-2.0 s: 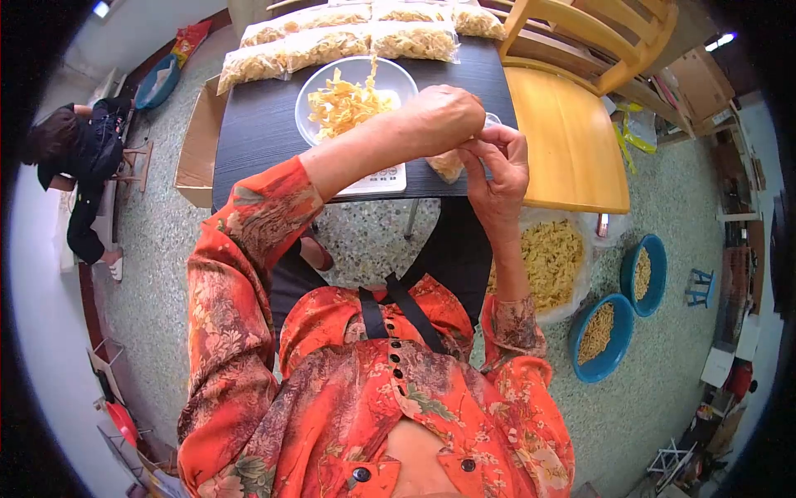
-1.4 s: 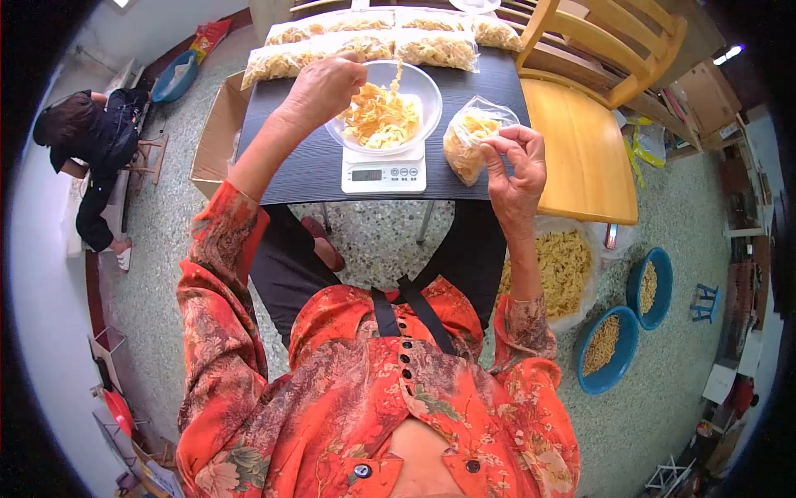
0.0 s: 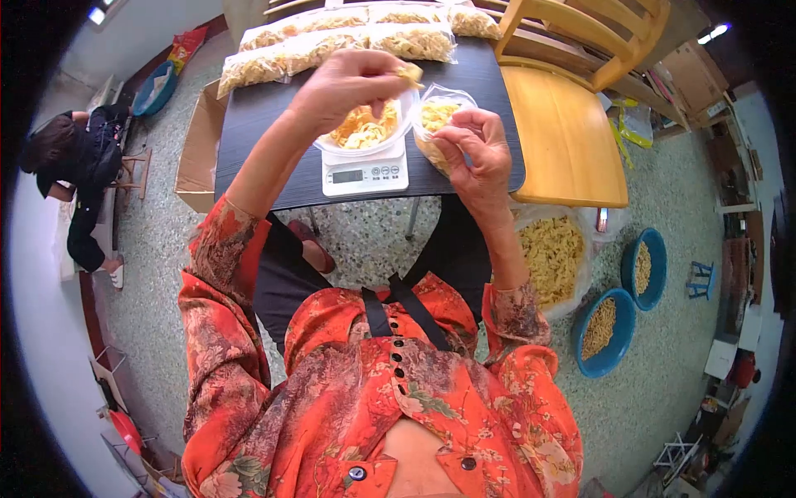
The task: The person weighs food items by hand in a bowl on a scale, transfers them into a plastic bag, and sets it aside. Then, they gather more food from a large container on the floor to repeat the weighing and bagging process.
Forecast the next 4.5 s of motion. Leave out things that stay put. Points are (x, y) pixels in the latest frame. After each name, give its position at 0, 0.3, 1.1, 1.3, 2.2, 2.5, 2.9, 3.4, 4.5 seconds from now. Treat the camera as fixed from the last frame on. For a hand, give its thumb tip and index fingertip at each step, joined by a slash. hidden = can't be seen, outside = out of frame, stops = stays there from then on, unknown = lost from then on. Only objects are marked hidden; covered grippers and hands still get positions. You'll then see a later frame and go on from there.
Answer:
small clear plastic zip bag: (439, 129) (448, 143) (456, 133) (454, 132) (448, 132) (445, 131) (448, 144) (465, 132) (447, 138)
bunch of yellow food strips: (408, 75) (454, 122) hidden hidden hidden hidden hidden hidden hidden
bunch of yellow food strips: hidden hidden hidden (345, 98) (329, 76) (323, 59) (457, 121) (471, 136) hidden
left hand: (410, 84)/(410, 84) (447, 113)/(458, 96) (357, 90)/(361, 82) (335, 106)/(346, 81) (330, 62)/(329, 61) (317, 49)/(319, 47) (449, 118)/(454, 106) (451, 183)/(470, 159) (367, 128)/(362, 122)
right hand: (436, 142)/(441, 131) (446, 147)/(452, 135) (464, 150)/(469, 143) (460, 149)/(466, 143) (453, 146)/(460, 140) (448, 144)/(454, 137) (445, 150)/(452, 139) (465, 164)/(470, 155) (459, 151)/(467, 144)

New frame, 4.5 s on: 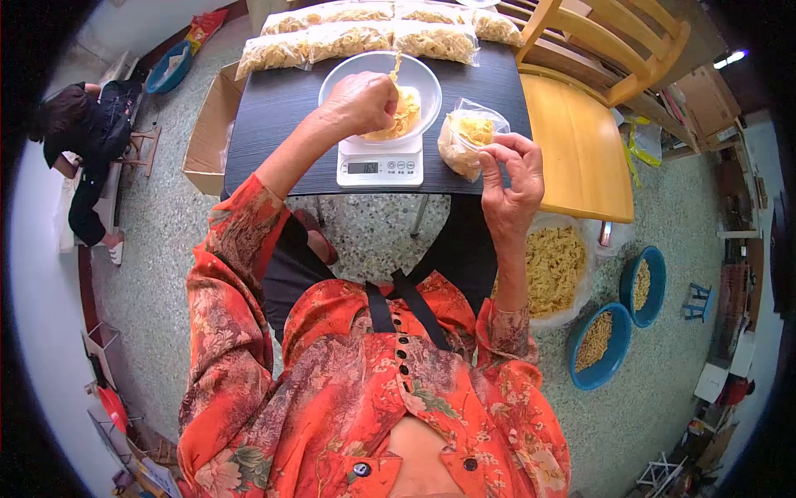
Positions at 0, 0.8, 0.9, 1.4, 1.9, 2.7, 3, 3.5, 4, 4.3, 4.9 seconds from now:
small clear plastic zip bag: (468, 139) (463, 136) (463, 140) (492, 141) (472, 139) (463, 137) (463, 133) (462, 131) (470, 146) (481, 154) (473, 140)
bunch of yellow food strips: (396, 115) (426, 79) (455, 103) (492, 143) hidden hidden hidden hidden hidden hidden hidden
bunch of yellow food strips: hidden hidden hidden hidden hidden (393, 110) (381, 69) (412, 52) (477, 125) (493, 138) hidden
left hand: (385, 122)/(381, 116) (410, 68)/(419, 67) (448, 97)/(448, 96) (482, 143)/(493, 132) (403, 96)/(406, 88) (394, 105)/(397, 100) (376, 62)/(374, 65) (384, 39)/(397, 39) (476, 109)/(473, 108) (486, 133)/(486, 127) (449, 98)/(447, 97)
right hand: (479, 154)/(487, 148) (465, 152)/(472, 144) (462, 155)/(469, 147) (482, 161)/(490, 152) (481, 159)/(487, 153) (470, 153)/(478, 148) (469, 152)/(477, 146) (464, 149)/(471, 140) (474, 154)/(482, 148) (481, 159)/(490, 153) (483, 155)/(491, 150)

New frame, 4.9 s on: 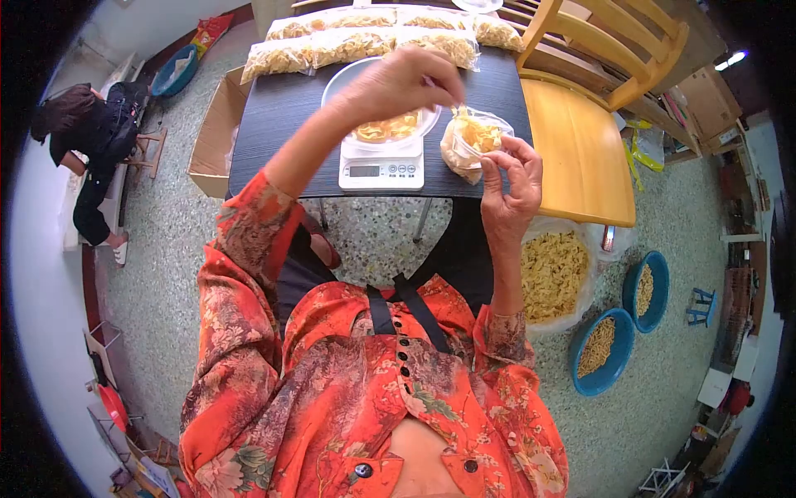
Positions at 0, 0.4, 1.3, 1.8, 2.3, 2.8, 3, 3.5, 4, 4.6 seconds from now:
small clear plastic zip bag: (471, 144) (469, 143) (464, 140) (478, 154) (473, 144) (472, 151) (479, 156) (474, 143) (481, 150) (518, 132)
bunch of yellow food strips: hidden (380, 109) (417, 78) (489, 143) hidden hidden hidden hidden hidden hidden
left hand: (447, 104)/(446, 102) (370, 116)/(375, 99) (410, 67)/(413, 67) (479, 144)/(484, 140) (443, 99)/(446, 91) (488, 124)/(481, 124) (481, 136)/(482, 132) (476, 116)/(484, 109) (478, 146)/(485, 143) (522, 105)/(510, 107)

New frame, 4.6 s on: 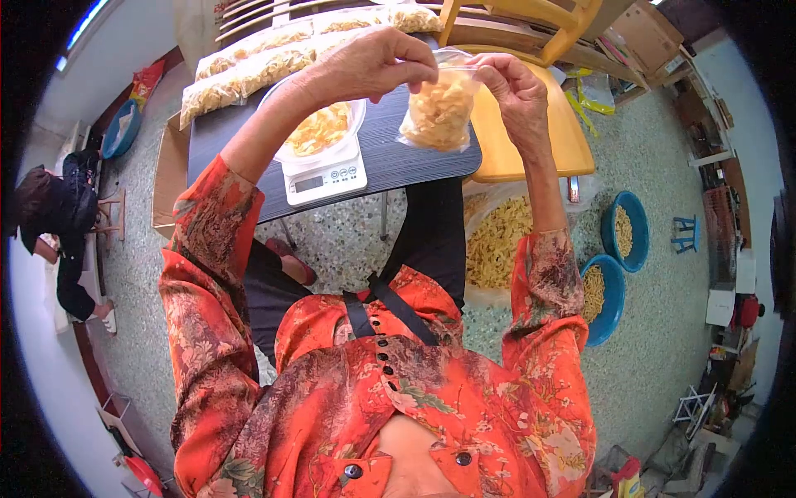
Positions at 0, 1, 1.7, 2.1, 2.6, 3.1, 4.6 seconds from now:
small clear plastic zip bag: (439, 106) (430, 117) (415, 120) (413, 114) (415, 114) (406, 111) (399, 125)
bunch of yellow food strips: hidden hidden hidden hidden hidden (327, 118) (396, 98)
left hand: (435, 79)/(425, 84) (419, 114)/(414, 94) (388, 121)/(393, 110) (392, 104)/(393, 93) (393, 88)/(397, 84) (323, 129)/(329, 104) (388, 88)/(387, 86)
right hand: (479, 67)/(474, 66) (445, 124)/(449, 96) (429, 142)/(434, 118) (432, 117)/(437, 103) (433, 105)/(431, 96) (415, 98)/(417, 88) (403, 129)/(403, 119)

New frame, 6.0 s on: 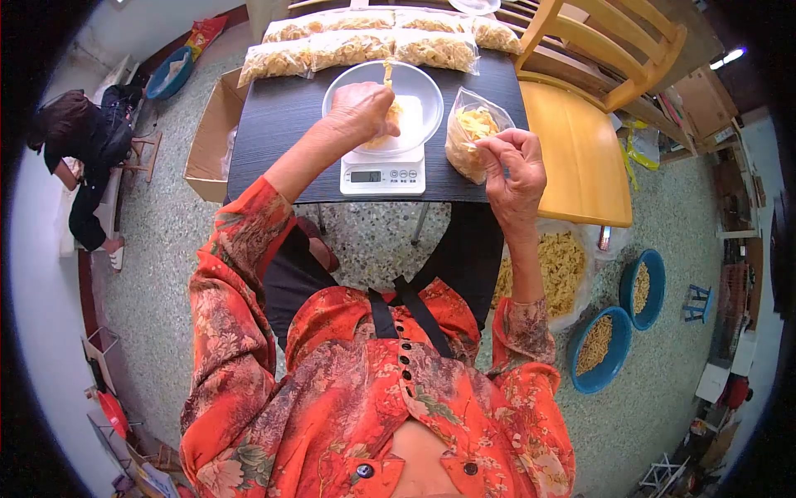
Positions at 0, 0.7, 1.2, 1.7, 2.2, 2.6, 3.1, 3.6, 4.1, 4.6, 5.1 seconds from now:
small clear plastic zip bag: (474, 136) (475, 135) (472, 137) (479, 147) (478, 138) (478, 137) (475, 139) (473, 138) (471, 137) (470, 136) (481, 151)
bunch of yellow food strips: (391, 117) (379, 80) (468, 104) (488, 131) hidden hidden hidden hidden hidden hidden hidden
bunch of yellow food strips: hidden hidden hidden hidden hidden hidden hidden (394, 109) (384, 92) (420, 71) hidden
left hand: (389, 132)/(379, 113) (370, 66)/(370, 67) (461, 86)/(460, 86) (486, 123)/(486, 119) (476, 88)/(482, 87) (398, 69)/(378, 67) (390, 66)/(385, 63) (386, 123)/(398, 101) (382, 89)/(384, 87) (407, 53)/(417, 56) (471, 131)/(474, 127)

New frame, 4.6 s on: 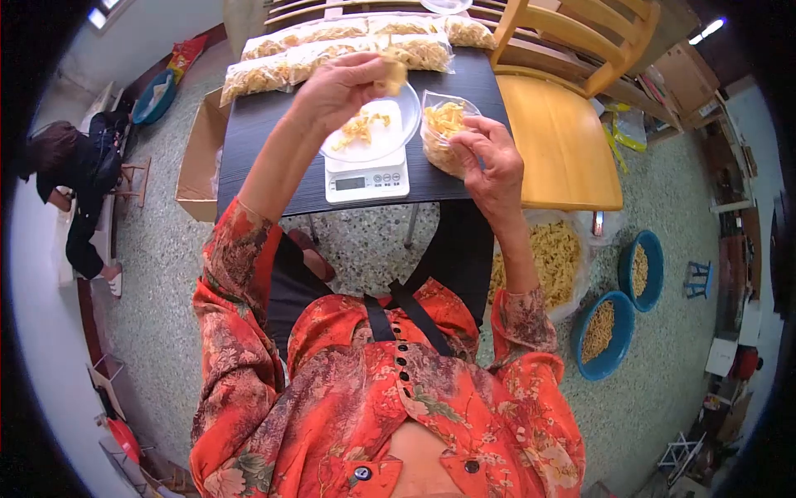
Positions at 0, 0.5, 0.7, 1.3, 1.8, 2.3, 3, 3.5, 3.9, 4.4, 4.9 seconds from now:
small clear plastic zip bag: (446, 133) (459, 147) (455, 154) (451, 139) (449, 137) (445, 135) (453, 145) (449, 136) stops
bunch of yellow food strips: hidden hidden hidden (359, 126) (366, 127) (380, 92) (462, 129) hidden hidden hidden hidden
left hand: (378, 58)/(387, 60) (448, 128)/(451, 124) (463, 129)/(464, 122) (355, 129)/(370, 101) (355, 126)/(356, 119) (374, 79)/(375, 75) (453, 123)/(450, 119) (351, 124)/(346, 112) (342, 135)/(341, 123) (377, 137)/(375, 108) (370, 127)/(368, 121)

